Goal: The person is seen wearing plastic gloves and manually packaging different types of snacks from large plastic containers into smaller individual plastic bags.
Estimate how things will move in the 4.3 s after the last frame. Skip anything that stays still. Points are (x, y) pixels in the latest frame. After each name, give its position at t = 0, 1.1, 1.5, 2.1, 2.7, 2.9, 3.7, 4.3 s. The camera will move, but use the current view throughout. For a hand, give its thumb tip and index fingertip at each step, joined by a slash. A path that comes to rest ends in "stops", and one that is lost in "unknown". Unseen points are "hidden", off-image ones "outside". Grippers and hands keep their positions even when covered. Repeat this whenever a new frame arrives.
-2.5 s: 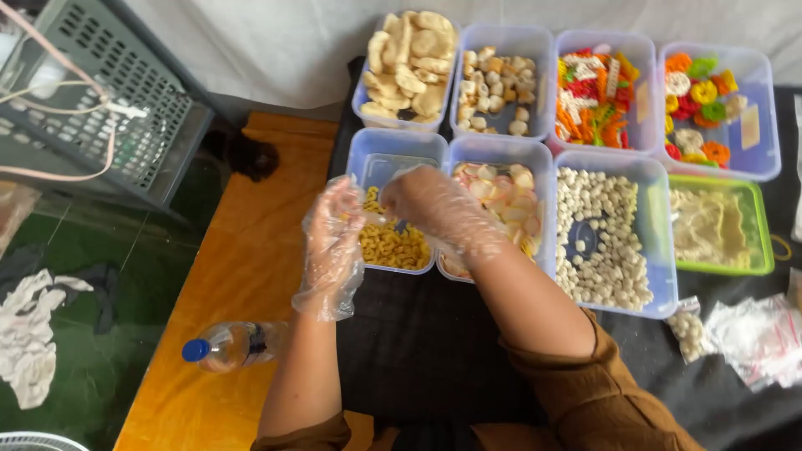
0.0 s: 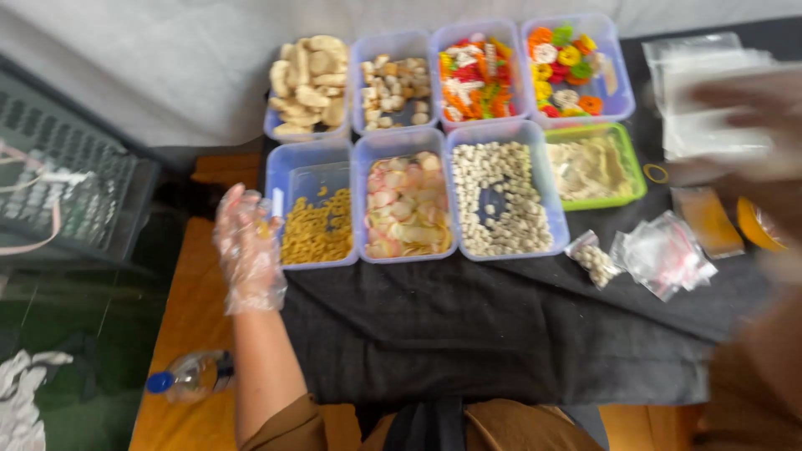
small clear zip bag with yellow macaroni snacks: (264, 223) (254, 225) (245, 226) (255, 223) (260, 222) (259, 223) stops
left hand: (246, 207)/(239, 187) (275, 218)/(259, 194) (237, 225)/(229, 200) (274, 222)/(251, 196) (273, 221)/(255, 198) (283, 220)/(260, 199) (260, 220)/(245, 194) (254, 214)/(257, 202)
right hand: (606, 194)/(586, 133) (248, 214)/(231, 198) (323, 230)/(323, 219) (252, 186)/(241, 179) (309, 204)/(308, 204) (241, 196)/(230, 191) (294, 200)/(294, 203) (310, 247)/(324, 227)

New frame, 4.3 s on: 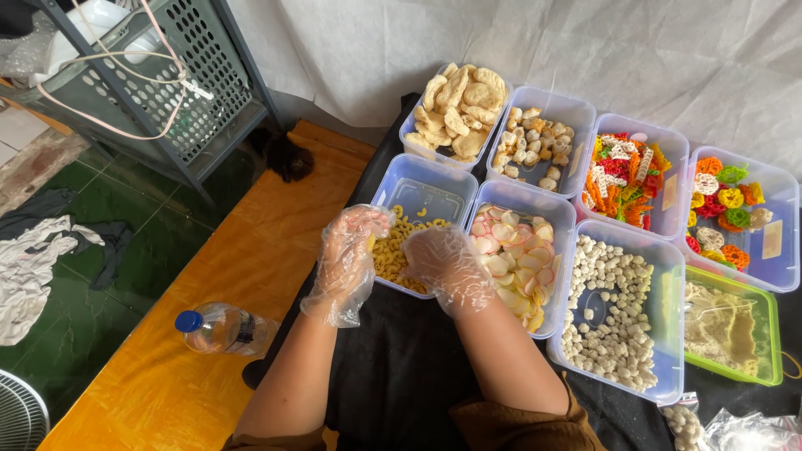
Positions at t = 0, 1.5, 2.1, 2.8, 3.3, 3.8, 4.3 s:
small clear zip bag with yellow macaroni snacks: (371, 229) (385, 228) (382, 232) (376, 230) (382, 232) (381, 233) (387, 237)
left hand: (377, 221)/(383, 209) (409, 246)/(393, 209) (389, 232)/(390, 206) (377, 228)/(381, 203) (393, 241)/(380, 200) (388, 234)/(386, 212) (399, 243)/(389, 214)
right hand: (398, 270)/(418, 255) (391, 207)/(396, 197) (395, 263)/(402, 258) (415, 256)/(406, 247) (414, 199)/(404, 203) (404, 269)/(407, 255) (404, 195)/(402, 190)

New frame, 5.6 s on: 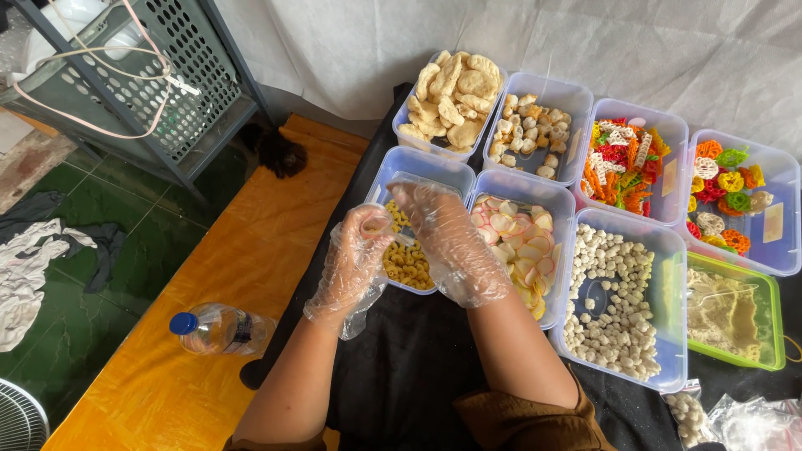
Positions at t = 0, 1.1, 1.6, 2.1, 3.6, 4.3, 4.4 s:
left hand: (391, 235)/(384, 218) (389, 222)/(389, 213) (391, 233)/(377, 207) (402, 231)/(385, 203) (415, 238)/(392, 211) (397, 238)/(384, 216) (398, 237)/(378, 211)
right hand: (393, 191)/(388, 187) (385, 229)/(380, 220) (400, 273)/(413, 252) (402, 223)/(405, 219) (399, 206)/(397, 217) (396, 186)/(390, 196) (400, 193)/(396, 196)

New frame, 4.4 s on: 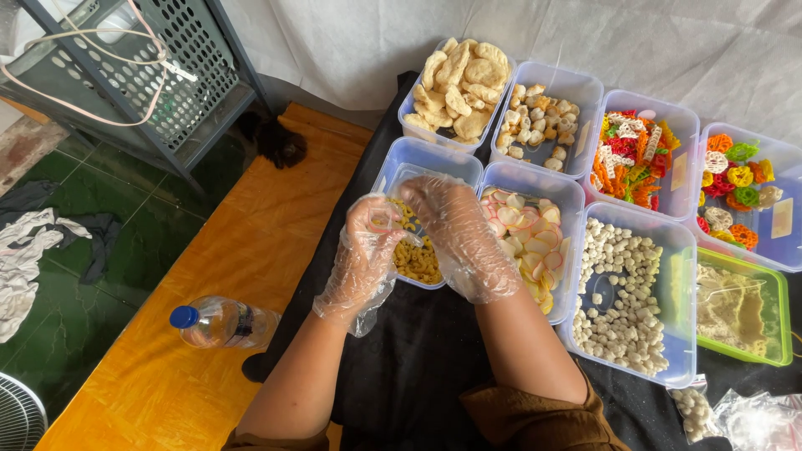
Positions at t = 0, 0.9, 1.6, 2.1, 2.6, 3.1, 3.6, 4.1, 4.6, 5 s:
left hand: (404, 230)/(384, 203) (415, 232)/(393, 205) (401, 226)/(378, 195) (414, 234)/(391, 205) (412, 232)/(399, 210) (402, 226)/(391, 205) (416, 236)/(394, 201) (401, 226)/(388, 207) (412, 233)/(391, 199) (395, 220)/(399, 220)
right hand: (406, 185)/(402, 189) (389, 201)/(387, 182) (402, 272)/(413, 256) (409, 213)/(408, 197) (416, 187)/(412, 178) (402, 244)/(408, 239) (403, 179)/(397, 175) (404, 270)/(411, 257) (403, 179)/(402, 178) (399, 251)/(404, 242)

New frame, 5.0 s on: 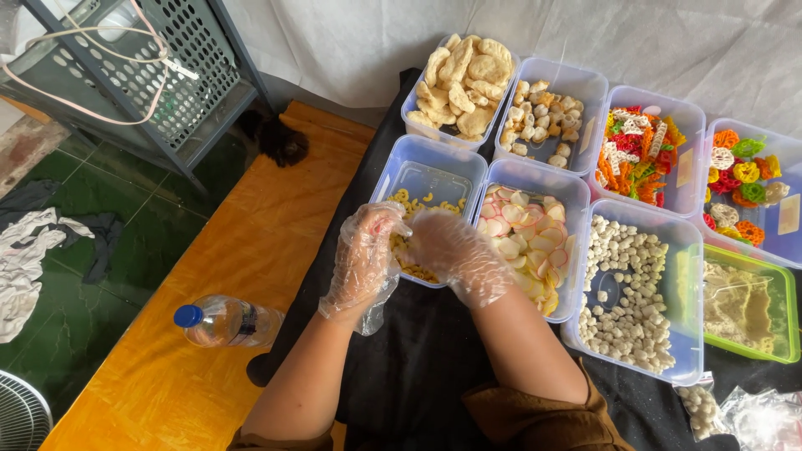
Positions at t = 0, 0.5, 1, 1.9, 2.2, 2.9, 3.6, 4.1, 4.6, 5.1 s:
left hand: (400, 216)/(403, 217) (410, 226)/(385, 190) (407, 221)/(407, 221) (421, 232)/(399, 204) (400, 220)/(407, 221) (409, 228)/(391, 193) (409, 227)/(392, 202) (425, 229)/(398, 195) (406, 222)/(404, 209) (410, 214)/(388, 191)
right hand: (402, 248)/(408, 239) (417, 198)/(408, 197) (408, 226)/(404, 219) (404, 208)/(398, 192) (418, 241)/(404, 223) (417, 186)/(412, 173) (414, 248)/(419, 247) (409, 196)/(399, 190) (417, 192)/(411, 182) (418, 223)/(420, 230)

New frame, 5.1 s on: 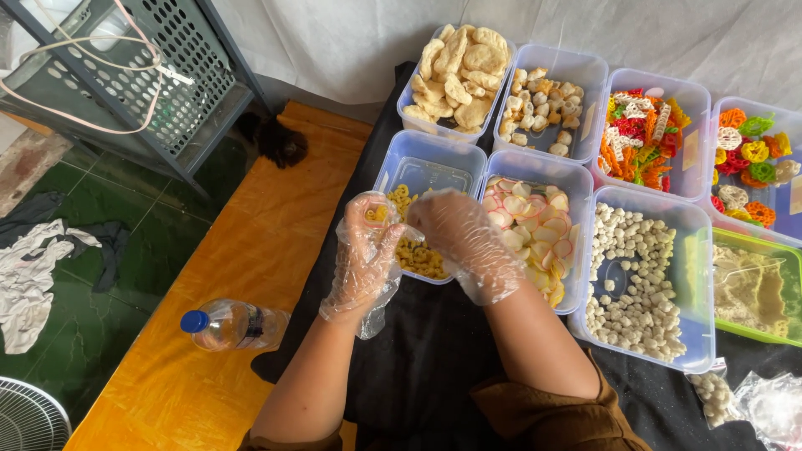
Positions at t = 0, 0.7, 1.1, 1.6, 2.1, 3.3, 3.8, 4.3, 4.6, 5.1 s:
small clear zip bag with yellow macaroni snacks: (380, 217) (385, 222) (384, 216) (385, 218) (383, 217) (390, 217) (390, 216) (394, 220) (408, 219) (402, 226)
left hand: (406, 211)/(383, 189) (400, 216)/(401, 209) (412, 218)/(388, 191) (411, 212)/(390, 187) (411, 213)/(389, 188) (415, 222)/(393, 193) (415, 222)/(393, 191) (413, 224)/(390, 202) (427, 228)/(414, 202) (413, 223)/(410, 206)
right hand: (416, 219)/(419, 226) (418, 236)/(416, 229) (421, 220)/(419, 224) (411, 175)/(407, 172) (407, 246)/(419, 243) (407, 257)/(391, 233) (416, 183)/(415, 180) (398, 232)/(391, 214) (413, 219)/(404, 214) (414, 220)/(404, 215)

